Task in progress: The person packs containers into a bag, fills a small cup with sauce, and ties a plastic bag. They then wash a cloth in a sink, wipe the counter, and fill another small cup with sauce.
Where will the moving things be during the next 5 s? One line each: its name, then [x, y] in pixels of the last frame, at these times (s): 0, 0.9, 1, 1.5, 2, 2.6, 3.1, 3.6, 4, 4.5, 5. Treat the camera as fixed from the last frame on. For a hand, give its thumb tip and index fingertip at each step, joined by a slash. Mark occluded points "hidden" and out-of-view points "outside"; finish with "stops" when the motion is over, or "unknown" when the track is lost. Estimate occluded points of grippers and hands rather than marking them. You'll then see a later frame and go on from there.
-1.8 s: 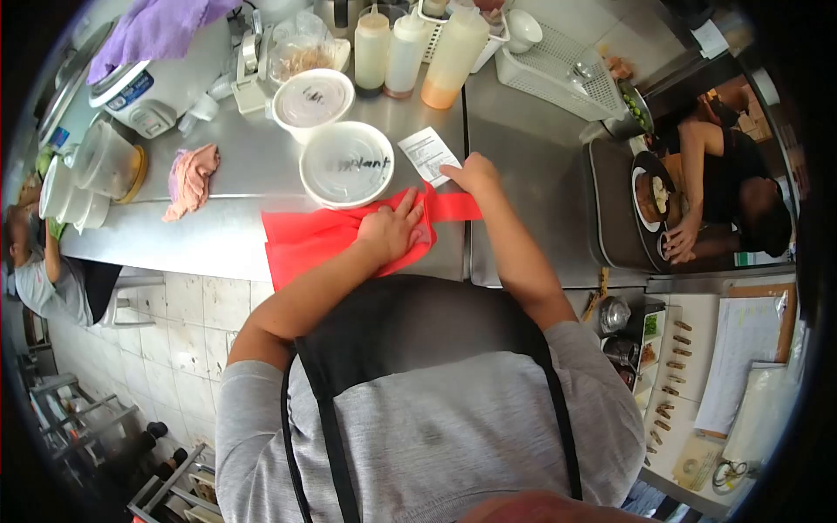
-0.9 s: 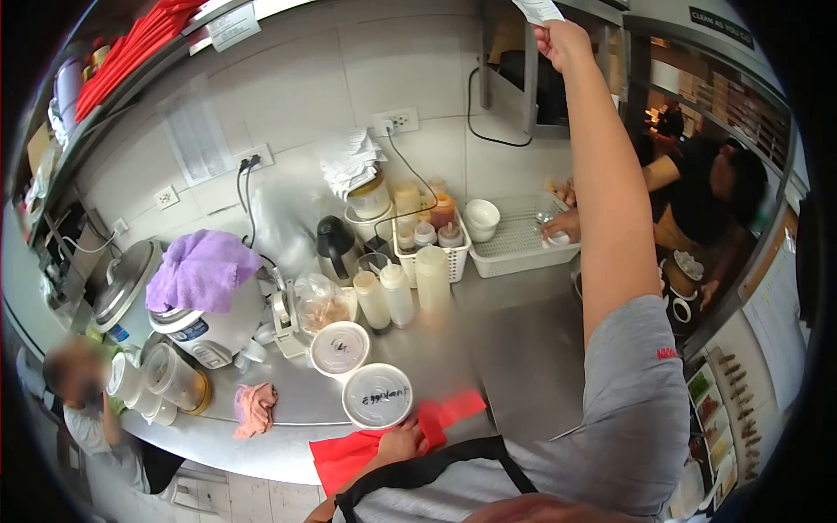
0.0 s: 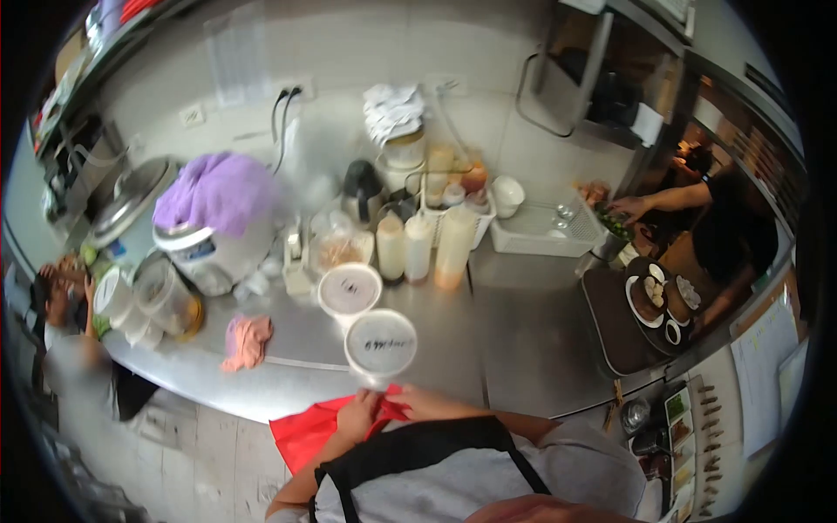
red fabric tote bag: [320, 429] [179, 443] [169, 443] [167, 448] [175, 458] [188, 443] [199, 446] [173, 431] [164, 397] [181, 371] [227, 380]
left hand: [382, 412]/[379, 398] [157, 412]/[155, 410] [148, 410]/[145, 408] [156, 409]/[152, 407] [150, 427]/[153, 430] [160, 419]/[155, 418] [181, 442]/[184, 448] [169, 426]/[170, 430] [132, 431]/[129, 426] [123, 405]/[121, 400] [186, 370]/[190, 361]
right hand: [399, 412]/[392, 401] [239, 336]/[239, 329] [239, 332]/[243, 323] [165, 415]/[159, 405] [171, 433]/[169, 428] [200, 441]/[202, 434] [196, 436]/[196, 439] [167, 418]/[167, 417] [190, 337]/[187, 335] [196, 323]/[192, 333] [242, 356]/[250, 347]

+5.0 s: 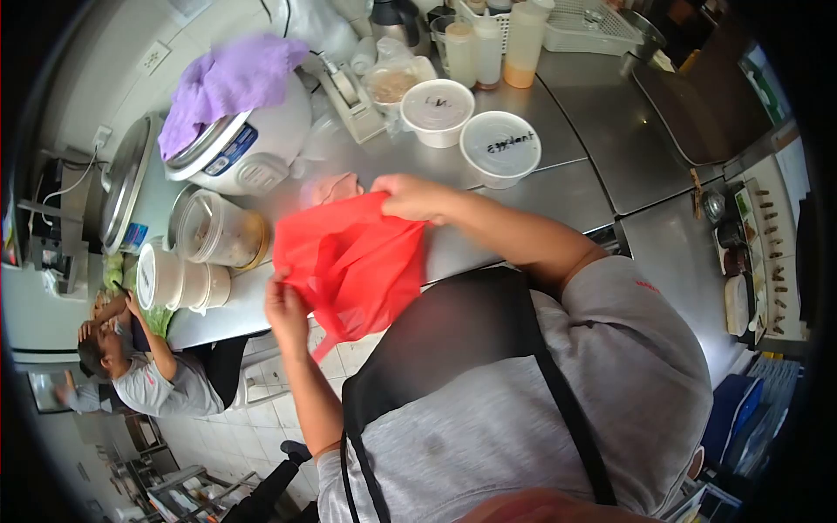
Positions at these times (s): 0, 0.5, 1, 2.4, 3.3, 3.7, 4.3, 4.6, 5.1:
red fabric tote bag: [351, 261] [390, 218] [386, 215] [427, 174] [428, 209] [438, 204] [436, 187] [446, 192] [443, 215]
white tub labeled Eggplant: [500, 148] [500, 148] [500, 148] [481, 260] [410, 169] [422, 170] [451, 174] stops
white tub labeled LM: [437, 111] [437, 111] [437, 111] [437, 111] [437, 111] [437, 111] [437, 103] [441, 66] [445, 245]
left hand: [289, 284]/[290, 270] [338, 202]/[343, 193] [364, 203]/[365, 192] [606, 187]/[597, 176] [426, 213]/[432, 198] [393, 240]/[393, 236] [501, 262]/[496, 250] [505, 275]/[502, 262] [470, 312]/[476, 297]
right hand: [367, 213]/[365, 202] [539, 144]/[538, 145] [506, 224]/[509, 210] [476, 194]/[460, 192] [423, 171]/[419, 184] [508, 222]/[485, 222] [472, 106]/[458, 97] [500, 53]/[469, 41] [457, 207]/[440, 209]

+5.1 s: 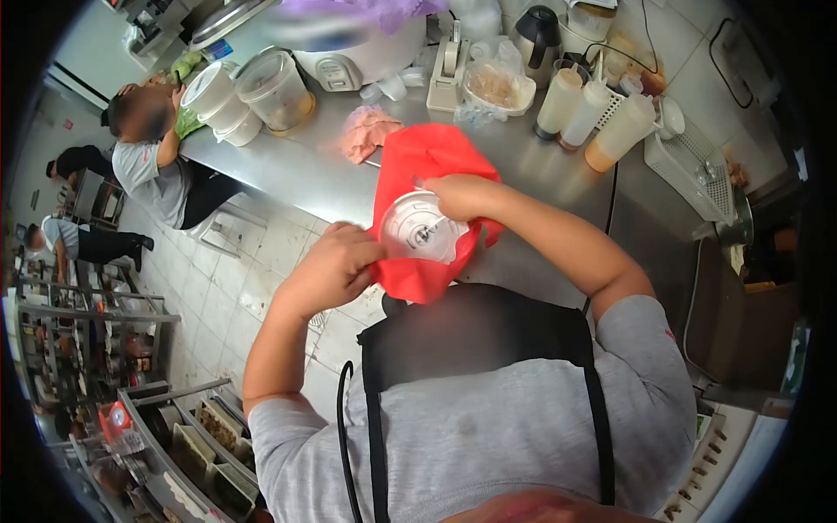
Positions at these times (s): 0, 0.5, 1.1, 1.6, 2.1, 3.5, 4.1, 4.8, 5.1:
red fabric tote bag: [434, 203] [383, 174] [336, 165] [332, 166] [322, 151] stops
white tub labeled LM: [422, 230] [379, 189] [295, 144] stops
small clear lidded sauce cup: hidden hidden [389, 83] [397, 99] [391, 62] [483, 181] [471, 176] [439, 199] [449, 181]
squeeze bottle of brown sauce: hidden hidden hidden hidden hidden hidden hidden [534, 145] [521, 125]
left hand: [366, 271]/[378, 262] [273, 137]/[281, 131] [242, 103]/[246, 96] [230, 111]/[230, 99] [227, 108]/[224, 99] [489, 189]/[471, 168] [485, 189]/[469, 170] [449, 210]/[439, 190] [461, 196]/[448, 169]
right hand: [446, 203]/[435, 195] [412, 203]/[411, 180] [406, 72]/[404, 71] [404, 94]/[410, 95] [401, 69]/[399, 69] [651, 65]/[650, 65] [753, 110]/[753, 95] [548, 180]/[557, 127] [534, 121]/[496, 110]

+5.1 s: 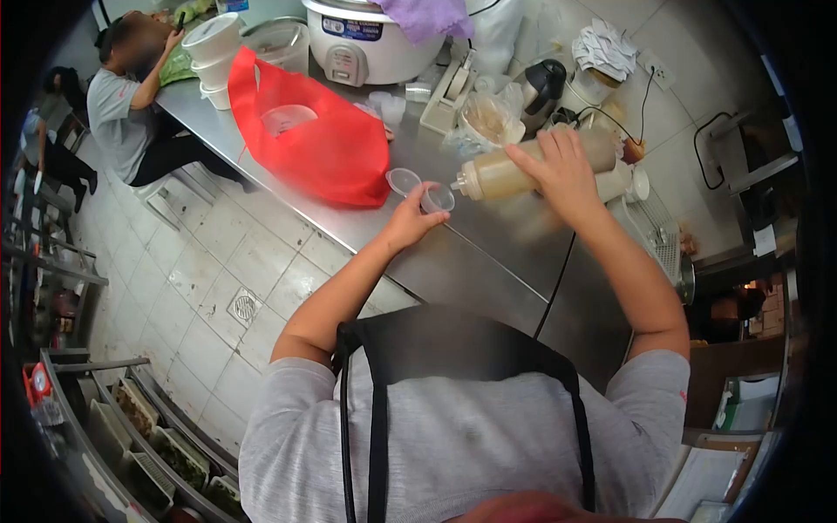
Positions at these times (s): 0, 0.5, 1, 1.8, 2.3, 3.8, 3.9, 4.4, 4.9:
small clear lidded sauce cup: [437, 199] [443, 199] [454, 201] [467, 197] [457, 172] [470, 191] [472, 187] [470, 195] hidden
squeeze bottle of brown sauce: [534, 166] [525, 153] [551, 179] [549, 195] stops
left hand: [446, 216]/[439, 187] [451, 216]/[444, 187] [462, 218]/[457, 191] [476, 212]/[471, 185] [472, 188]/[456, 162] [453, 156]/[471, 183] [453, 151]/[470, 176] [473, 161]/[468, 185] [542, 34]/[543, 9]
right hand: [542, 165]/[514, 146] [521, 155]/[500, 144] [554, 180]/[535, 163] [560, 200]/[547, 177] [533, 203]/[567, 186] [469, 193]/[478, 200] [468, 189]/[479, 194] [479, 178]/[473, 191] [481, 180]/[478, 189]

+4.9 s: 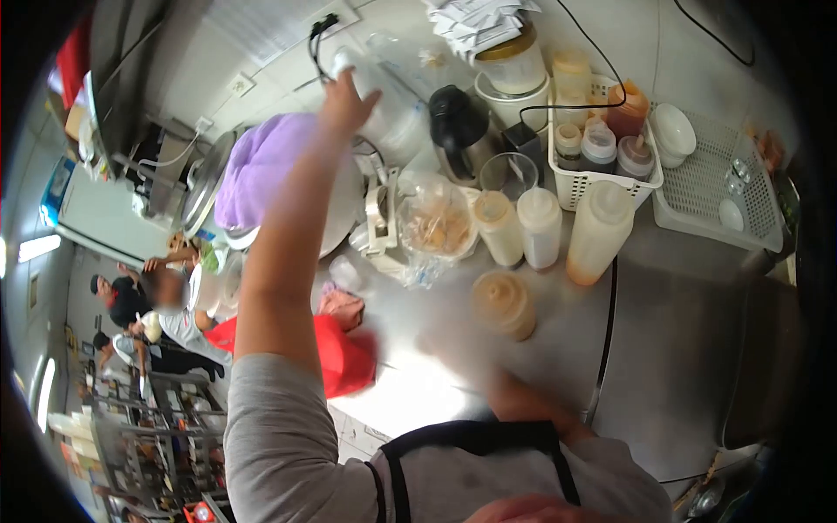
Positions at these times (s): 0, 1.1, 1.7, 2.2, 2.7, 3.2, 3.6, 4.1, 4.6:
small clear lidded sauce cup: hidden [342, 397] [286, 484] [276, 505] [247, 515] hidden hidden hidden hidden
small clear plastic bag: [345, 63] [298, 387] [263, 470] [269, 501] [240, 504] [259, 496] [283, 495] [288, 489] [258, 495]
left hand: [379, 93]/[350, 65] [332, 429]/[333, 417] [237, 467]/[255, 459] [259, 494]/[263, 489] [243, 500]/[242, 499] [263, 491]/[263, 488] [275, 482]/[274, 481] [270, 483]/[271, 481] [249, 493]/[249, 485]
right hand: [425, 336]/[439, 336] [345, 393]/[330, 383] [292, 484]/[281, 483] [281, 503]/[273, 506] [249, 517]/[240, 510] [259, 480]/[259, 480] [296, 482]/[293, 479] [306, 479]/[302, 476] [263, 492]/[250, 490]

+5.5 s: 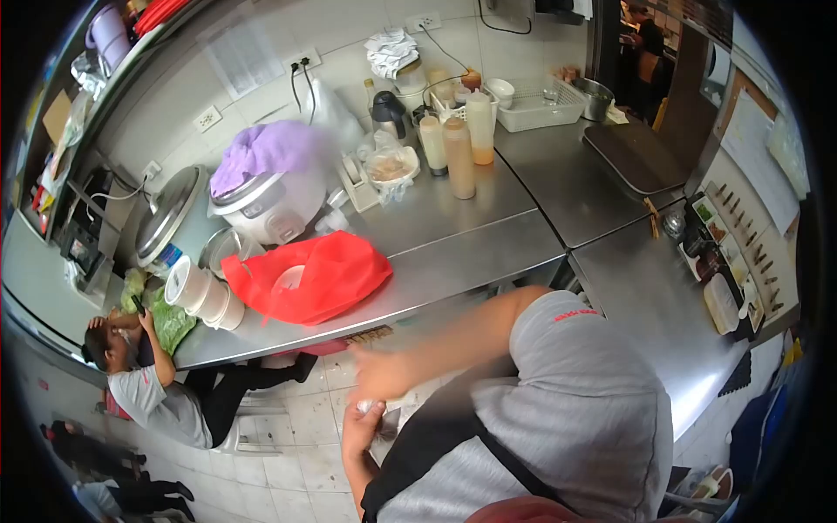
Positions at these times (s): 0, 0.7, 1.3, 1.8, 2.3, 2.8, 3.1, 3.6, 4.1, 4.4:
red fabric tote bag: [311, 277] [311, 277] [311, 277] [311, 277] [311, 277] [311, 277] [319, 282] [329, 269] [333, 273] [328, 269]
small clear lidded sauce cup: hidden [391, 243] [417, 219] [327, 242] [271, 277] [242, 268] [232, 277] [267, 258] [302, 239] [302, 239]
small clear plastic bag: [377, 413] [407, 221] [413, 216] [327, 234] [275, 272] [246, 262] [229, 270] [278, 229] [303, 238] [303, 238]
left hand: [381, 401]/[382, 402] [399, 239]/[393, 242] [411, 224]/[405, 226] [338, 239]/[335, 235] [295, 257]/[288, 256] [298, 290]/[281, 274] [251, 282]/[240, 277] [303, 259]/[295, 255] [275, 274]/[251, 257] [261, 276]/[249, 265]
right hand: [378, 399]/[367, 398] [413, 258]/[418, 261] [410, 212]/[409, 218] [352, 240]/[351, 234] [299, 258]/[296, 254] [256, 230]/[259, 228] [296, 270]/[300, 258] [342, 207]/[336, 202] [352, 192]/[340, 192] [373, 161]/[358, 166]

